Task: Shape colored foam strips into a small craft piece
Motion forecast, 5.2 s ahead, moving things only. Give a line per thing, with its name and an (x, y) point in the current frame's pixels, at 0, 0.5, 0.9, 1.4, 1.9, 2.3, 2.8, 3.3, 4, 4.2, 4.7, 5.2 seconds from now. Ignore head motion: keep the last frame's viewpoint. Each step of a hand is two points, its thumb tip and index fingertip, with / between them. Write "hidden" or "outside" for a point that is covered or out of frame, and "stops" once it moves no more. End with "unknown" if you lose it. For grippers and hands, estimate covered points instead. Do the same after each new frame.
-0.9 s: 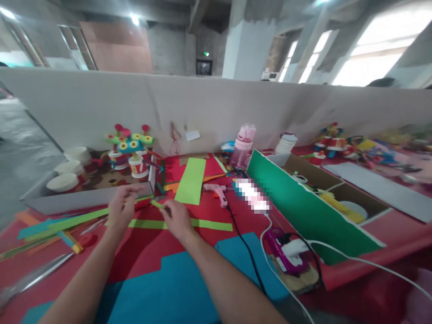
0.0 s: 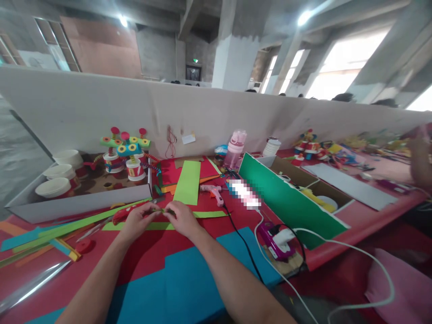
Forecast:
narrow lime-green foam strip: (189, 214) (168, 193) (173, 199) (156, 216) (176, 204) (179, 200) (175, 225) (172, 218) (181, 224) (184, 224) stops
left hand: (162, 213)/(160, 213) (149, 202)/(147, 203) (157, 210)/(154, 213) (157, 213)/(159, 218) (162, 213)/(164, 207) (157, 210)/(154, 211) (153, 218)/(150, 216) (151, 207)/(148, 210) (148, 206)/(149, 203) (148, 215)/(153, 206) (154, 215)/(156, 215) (156, 213)/(154, 213)
right hand: (164, 214)/(165, 214) (154, 216)/(155, 217) (172, 200)/(171, 196) (156, 222)/(154, 229) (170, 202)/(166, 204) (172, 198)/(166, 199) (163, 210)/(157, 209) (164, 212)/(163, 213) (161, 216)/(163, 217) (162, 215)/(163, 215) (159, 216)/(161, 217) (158, 214)/(163, 215)

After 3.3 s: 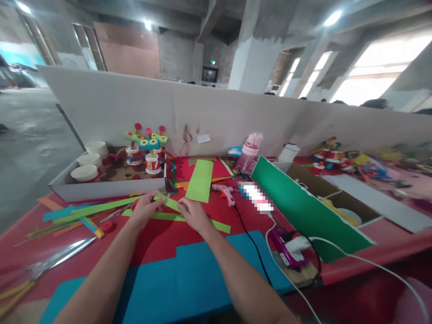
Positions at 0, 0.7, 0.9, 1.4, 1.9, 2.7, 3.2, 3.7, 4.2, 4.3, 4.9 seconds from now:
narrow lime-green foam strip: (186, 212) (194, 217) (197, 218) (200, 220) (200, 219) (201, 220) (201, 221) (197, 220) (196, 221) stops
left hand: (167, 199)/(164, 201) (165, 197)/(166, 194) (164, 205)/(170, 198) (170, 206)/(171, 206) (172, 205)/(169, 205) (172, 204)/(171, 197) (172, 203)/(171, 196) (174, 205)/(170, 210) (171, 200)/(167, 206) stops

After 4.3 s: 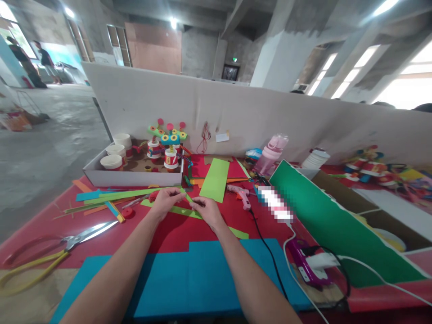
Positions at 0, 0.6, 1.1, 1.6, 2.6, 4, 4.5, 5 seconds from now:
narrow lime-green foam strip: (209, 218) (208, 217) (211, 218) (204, 211) (201, 209) (196, 206) stops

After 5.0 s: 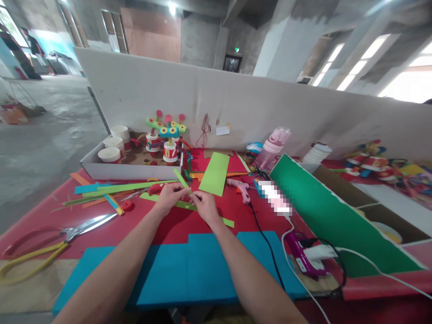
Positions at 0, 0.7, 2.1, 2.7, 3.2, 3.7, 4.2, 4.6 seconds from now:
narrow lime-green foam strip: (196, 201) (192, 196) (190, 193) (191, 194) (192, 194) (189, 192) stops

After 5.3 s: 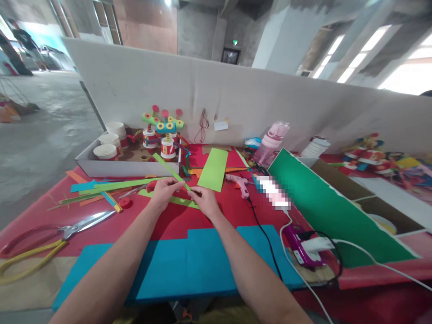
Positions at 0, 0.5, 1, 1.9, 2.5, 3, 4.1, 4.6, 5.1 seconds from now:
narrow lime-green foam strip: (184, 184) (182, 182) (182, 181) (182, 181) (183, 182) (183, 182) (182, 179) (178, 177) (177, 176)

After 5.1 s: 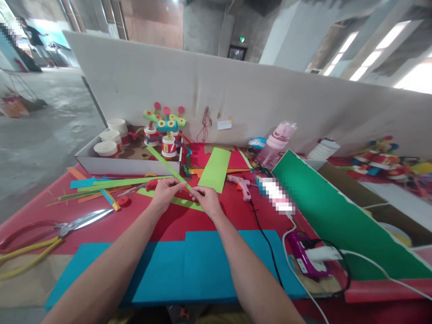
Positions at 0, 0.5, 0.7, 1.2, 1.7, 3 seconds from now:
narrow lime-green foam strip: (177, 176) (169, 174) (169, 174) (168, 173) (172, 173) (154, 170)
left hand: (188, 183)/(183, 189) (186, 182)/(180, 189) (186, 182)/(181, 189) (186, 183)/(181, 189) (189, 188)/(184, 192) (177, 176)/(177, 182)
right hand: (190, 190)/(188, 193) (188, 192)/(187, 190) (189, 191)/(187, 191) (189, 192)/(188, 194) (187, 193)/(187, 198) (194, 187)/(197, 183)

